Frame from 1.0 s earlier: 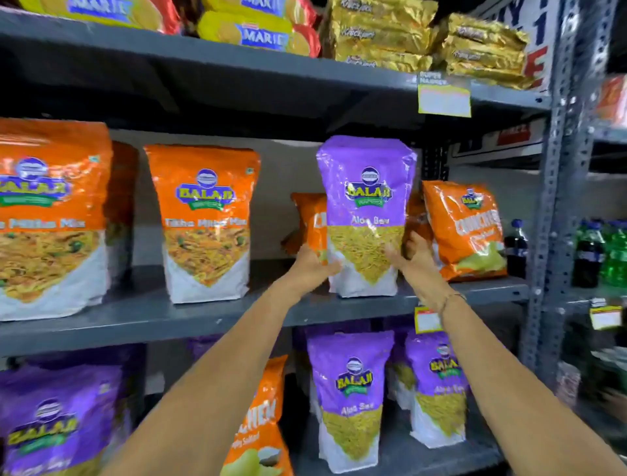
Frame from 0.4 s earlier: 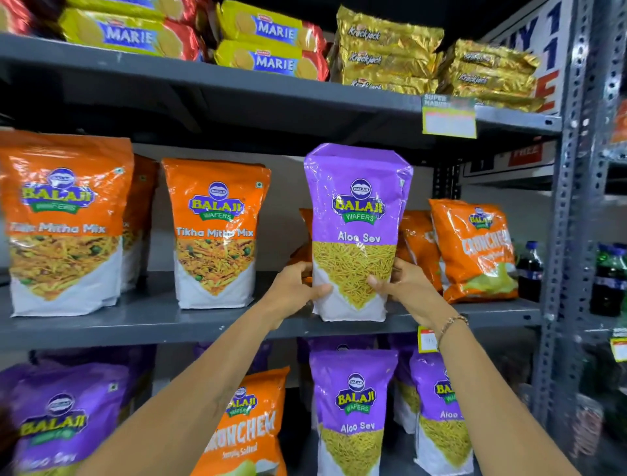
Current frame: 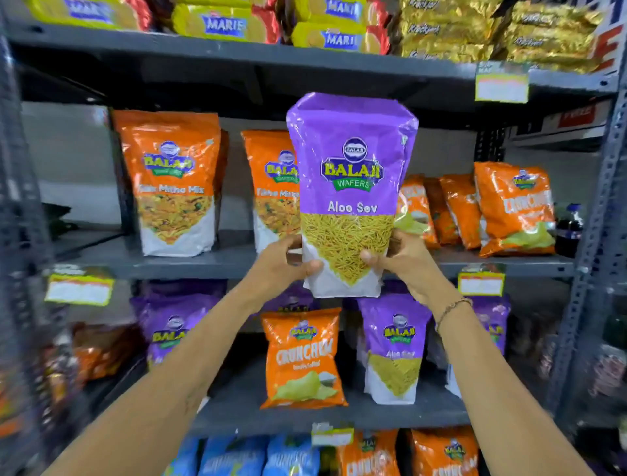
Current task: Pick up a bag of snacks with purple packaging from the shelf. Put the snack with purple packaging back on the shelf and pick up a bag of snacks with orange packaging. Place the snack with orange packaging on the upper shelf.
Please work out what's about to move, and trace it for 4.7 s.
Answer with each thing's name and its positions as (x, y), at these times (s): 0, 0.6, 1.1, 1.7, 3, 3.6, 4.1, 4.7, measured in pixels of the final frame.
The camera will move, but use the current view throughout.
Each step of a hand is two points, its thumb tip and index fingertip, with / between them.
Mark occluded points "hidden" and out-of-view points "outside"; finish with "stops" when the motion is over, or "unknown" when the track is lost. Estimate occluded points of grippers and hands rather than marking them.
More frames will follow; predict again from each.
purple Balaji Aloo Sev bag: (350, 194) (220, 339) (226, 351) (235, 340) stops
orange Balaji Crunchex chips bag: (302, 358) (302, 358) (302, 358) (306, 351) (327, 341) (384, 197) (420, 199) (408, 202)
left hand: (323, 263)/(314, 254) (217, 417)/(205, 384) (240, 405)/(220, 400) (249, 388)/(222, 375) (298, 392)/(292, 371) (357, 238)/(341, 217) (411, 225)/(392, 210) (403, 227)/(385, 215)
right hand: (358, 258)/(363, 237) (251, 401)/(251, 368) (318, 363)/(320, 363) (320, 373)/(334, 360) (346, 382)/(354, 358) (416, 233)/(417, 220) (450, 219)/(448, 211) (443, 225)/(440, 211)

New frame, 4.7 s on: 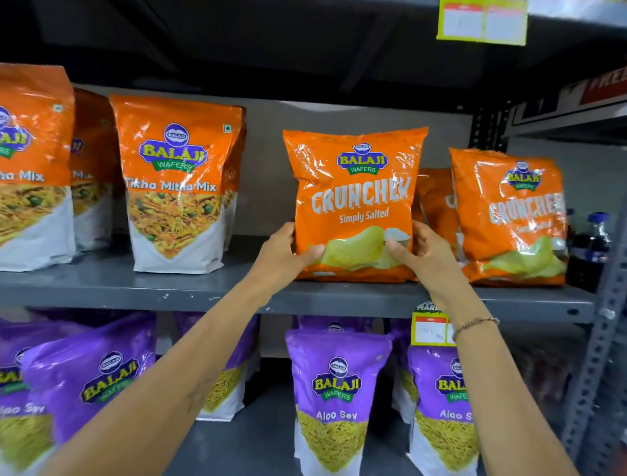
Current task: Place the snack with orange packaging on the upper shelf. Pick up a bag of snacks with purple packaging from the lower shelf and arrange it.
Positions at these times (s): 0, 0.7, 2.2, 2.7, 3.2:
purple Balaji Aloo Sev bag: (96, 385) (96, 385) (146, 399) (217, 380) (214, 381)
orange Balaji Crunchex chips bag: (356, 206) (354, 229) stops
left hand: (327, 244)/(310, 224) (234, 251)/(232, 237) outside/(99, 451) (166, 463)/(177, 422) (170, 464)/(180, 423)
right hand: (385, 242)/(393, 220) (284, 253)/(275, 247) outside/(157, 426) (180, 459)/(219, 422) (182, 460)/(218, 426)

